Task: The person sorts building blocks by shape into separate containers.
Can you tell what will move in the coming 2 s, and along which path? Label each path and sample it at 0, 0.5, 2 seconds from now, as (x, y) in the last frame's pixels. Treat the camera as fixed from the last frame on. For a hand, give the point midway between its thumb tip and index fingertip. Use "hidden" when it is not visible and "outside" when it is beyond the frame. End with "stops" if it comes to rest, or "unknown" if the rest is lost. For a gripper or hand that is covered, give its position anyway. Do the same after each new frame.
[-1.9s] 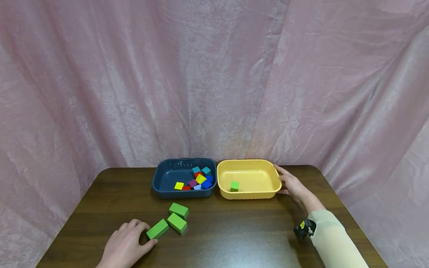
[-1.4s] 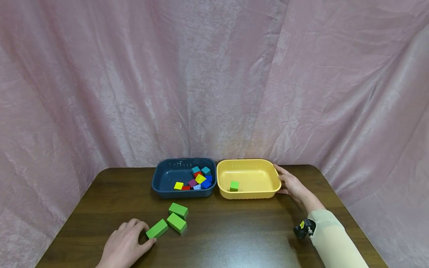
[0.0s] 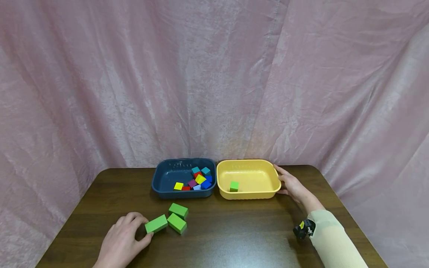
green rectangular block: (156, 224) (160, 217) (203, 190)
left hand: (150, 229) (152, 222) (195, 192)

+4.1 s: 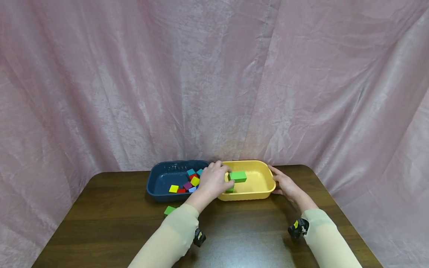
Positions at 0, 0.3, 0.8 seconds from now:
green rectangular block: (237, 176) (240, 176) (241, 190)

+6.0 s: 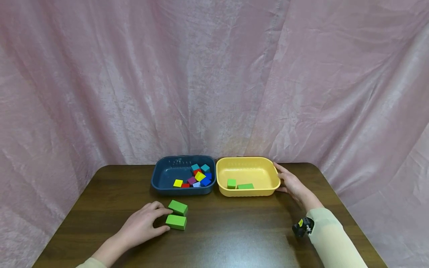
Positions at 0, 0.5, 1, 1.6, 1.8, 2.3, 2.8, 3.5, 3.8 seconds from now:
green rectangular block: (176, 222) (176, 222) (176, 224) (178, 217) (180, 213) (187, 202) (198, 194) (210, 181) (213, 177)
left hand: (170, 220) (171, 222) (171, 225) (173, 218) (175, 214) (182, 204) (192, 195) (203, 183) (207, 178)

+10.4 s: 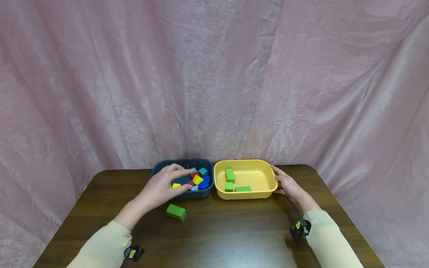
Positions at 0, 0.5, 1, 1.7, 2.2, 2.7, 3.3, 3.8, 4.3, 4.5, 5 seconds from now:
green rectangular block: (176, 212) (176, 212) (176, 212) (176, 212) (176, 213) (175, 214) (180, 215) (184, 214) (191, 208) (193, 204) (201, 196)
left hand: (192, 179) (180, 198) (170, 208) (169, 211) (171, 213) (171, 214) (175, 216) (179, 215) (186, 210) (188, 207) (195, 197)

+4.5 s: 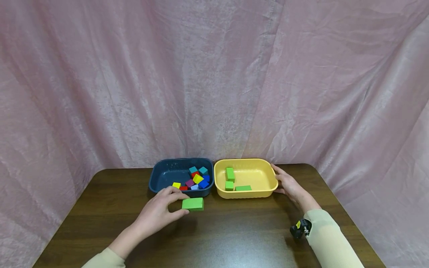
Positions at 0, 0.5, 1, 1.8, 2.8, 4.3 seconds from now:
green rectangular block: (193, 204) (201, 195) (209, 189) (217, 180) (233, 173) (242, 169)
left hand: (188, 206) (195, 197) (204, 190) (212, 182) (227, 173) (237, 168)

